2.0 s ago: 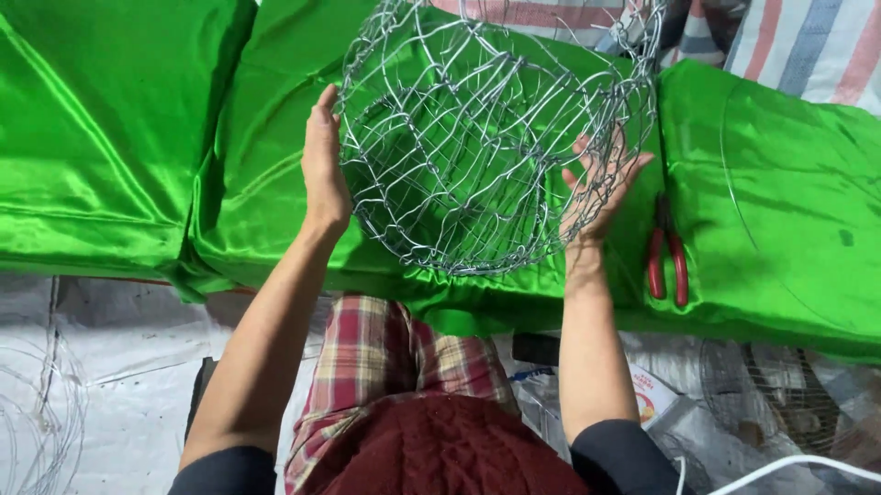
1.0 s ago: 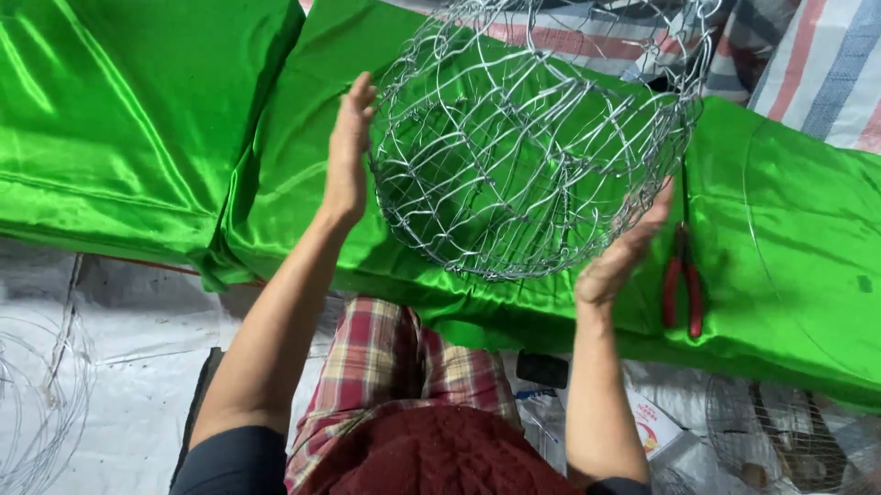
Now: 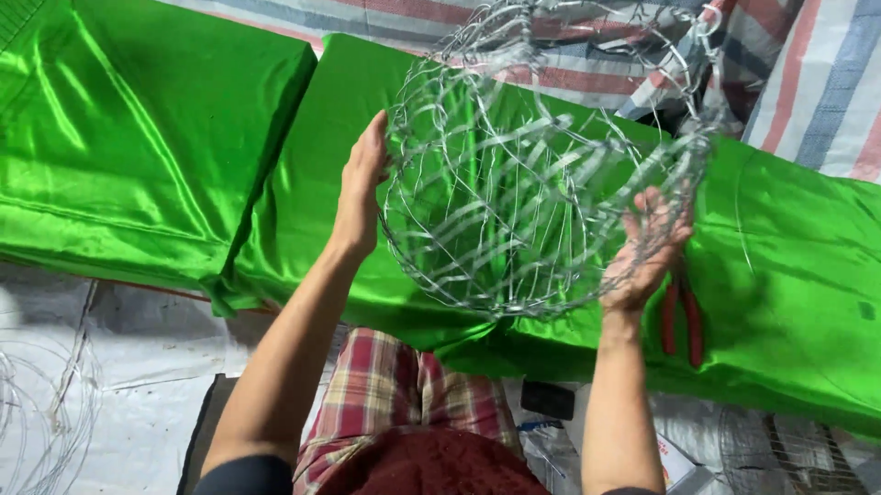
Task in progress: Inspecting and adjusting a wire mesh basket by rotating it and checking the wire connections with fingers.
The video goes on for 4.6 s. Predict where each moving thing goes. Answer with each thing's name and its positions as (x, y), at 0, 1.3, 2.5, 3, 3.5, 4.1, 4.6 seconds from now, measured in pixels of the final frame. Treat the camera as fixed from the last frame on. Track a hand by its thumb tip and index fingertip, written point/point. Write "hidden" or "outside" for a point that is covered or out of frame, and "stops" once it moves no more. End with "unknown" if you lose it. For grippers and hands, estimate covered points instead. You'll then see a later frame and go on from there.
wire mesh basket: (540, 154) (592, 188) (596, 165) (607, 159) (555, 141) (641, 157) (571, 139)
green satin cloth: (465, 203) (479, 203) (464, 214) (461, 227) (459, 198) (464, 209) (463, 202)
left hand: (381, 137)/(385, 112) (313, 246)/(281, 212) (307, 173)/(298, 154) (381, 86)/(355, 72) (389, 144)/(385, 126) (395, 172)/(378, 135) (390, 175)/(385, 142)
right hand: (690, 232)/(682, 193) (561, 306)/(644, 278) (689, 236)/(729, 230) (713, 248)/(752, 240) (645, 235)/(677, 245) (801, 260)/(837, 267) (727, 203)/(736, 222)

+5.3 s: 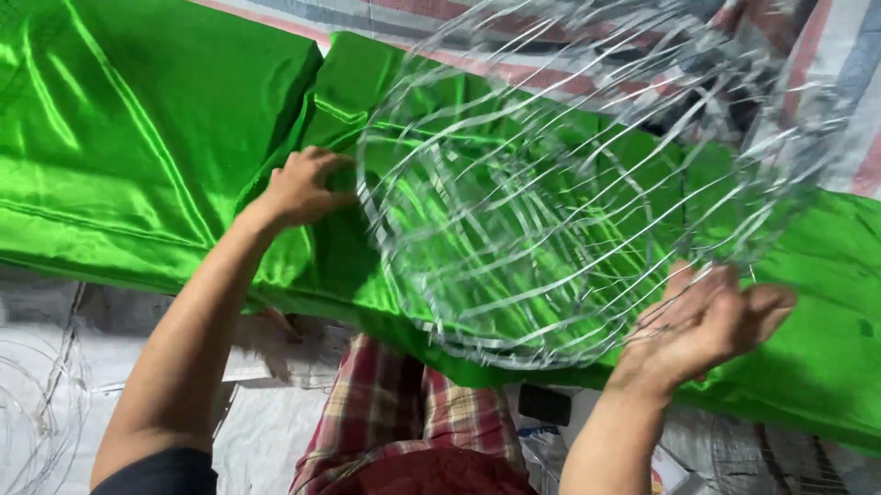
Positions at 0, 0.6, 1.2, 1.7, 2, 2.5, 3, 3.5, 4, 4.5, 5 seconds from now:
wire mesh basket: (585, 179) (528, 218) (520, 257) (543, 199) (558, 168) (533, 161) (531, 159) (520, 161) (510, 178) stops
left hand: (350, 200)/(352, 161) (397, 103)/(406, 93) (400, 91)/(392, 60) (359, 147)/(377, 143) (343, 109)/(364, 99) (345, 83)/(383, 98) (338, 132)/(358, 128) (338, 100)/(372, 99) (354, 200)/(343, 159) (457, 281)/(422, 268) (462, 276)/(422, 269)
right hand: (726, 291)/(749, 304) (749, 294)/(735, 265) (607, 180)/(635, 162) (639, 227)/(612, 208) (668, 215)/(630, 176) (739, 199)/(705, 165) (694, 218)/(650, 175) (642, 247)/(615, 212) (651, 228)/(647, 190) (534, 277)/(527, 277) (532, 282)/(537, 269)

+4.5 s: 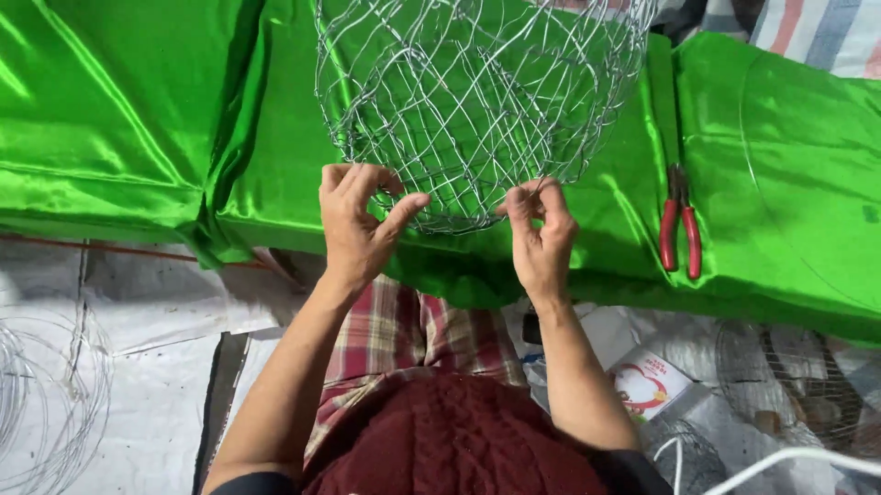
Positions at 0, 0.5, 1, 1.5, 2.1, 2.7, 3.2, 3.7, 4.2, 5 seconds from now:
wire mesh basket: (475, 94) (474, 88) (490, 73) (489, 90) (492, 65) (493, 91) (499, 88) (480, 80) (484, 76) (482, 89)
left hand: (433, 200)/(398, 191) (438, 195)/(398, 192) (419, 115)/(355, 48) outside (345, 8)/outside outside (457, 179)/(435, 140) (416, 153)/(417, 160) (407, 139)/(369, 93) (389, 131)/(370, 88)
right hand: (512, 190)/(508, 195) (512, 197)/(518, 186) (581, 183)/(563, 193) (665, 137)/(658, 100) (665, 51)/(643, 20) (657, 114)/(660, 81) (549, 200)/(561, 195) (523, 207)/(536, 208) (541, 201)/(539, 211) (617, 155)/(604, 137)

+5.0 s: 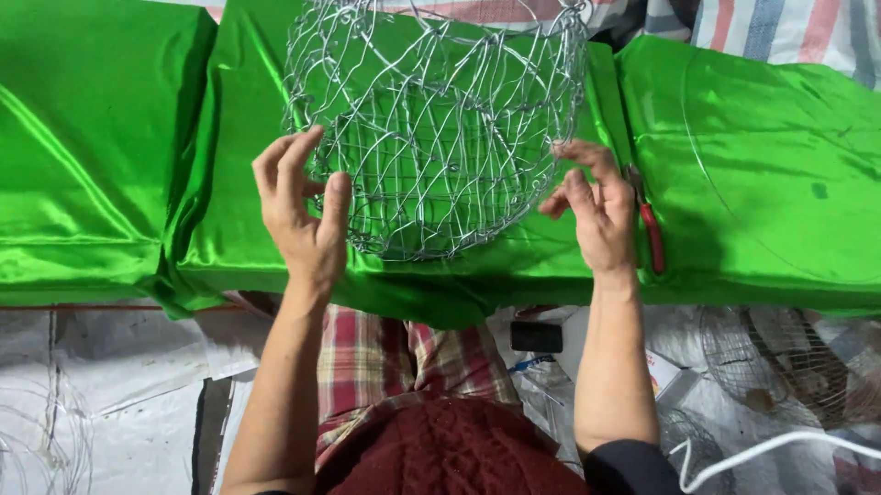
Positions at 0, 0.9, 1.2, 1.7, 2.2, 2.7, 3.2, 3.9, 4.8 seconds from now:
wire mesh basket: (434, 121) (434, 123) (439, 106) (444, 119) (436, 133) (444, 117) (438, 107) (460, 119) (464, 108)
left hand: (346, 171)/(323, 131) (344, 170)/(333, 142) (271, 141)/(274, 106) (265, 148)/(279, 123) (240, 167)/(276, 140) (252, 90)/(285, 95) (233, 127)/(248, 101) (245, 151)/(273, 103) (275, 114)/(279, 80)
right hand: (572, 171)/(558, 154) (551, 172)/(540, 186) (603, 122)/(595, 103) (597, 143)/(615, 106) (594, 196)/(619, 146) (578, 214)/(605, 179) (641, 161)/(618, 130) (636, 96)/(586, 64) (643, 102)/(605, 73)

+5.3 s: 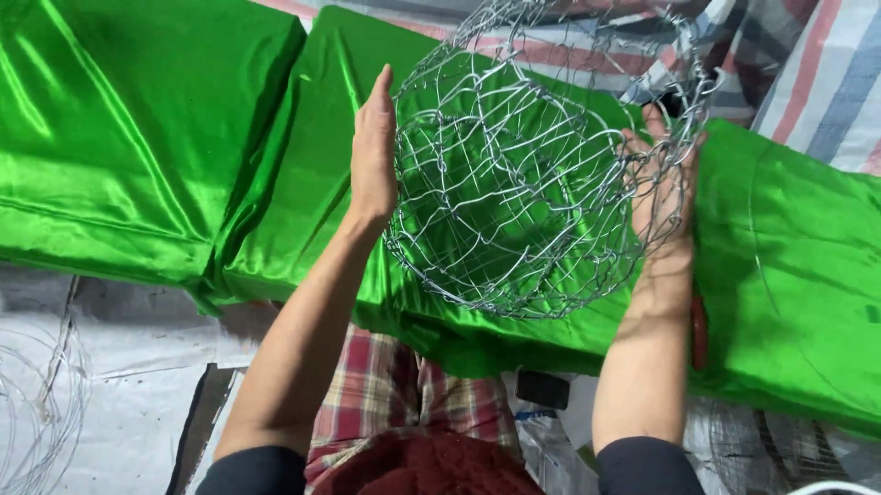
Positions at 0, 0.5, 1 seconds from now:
wire mesh basket: (544, 158) (523, 147) (532, 148)
left hand: (383, 106)/(386, 69) (374, 125)/(362, 97) (364, 147)/(371, 110)
right hand: (700, 139)/(667, 105) (708, 153)/(650, 120) (713, 186)/(663, 140)

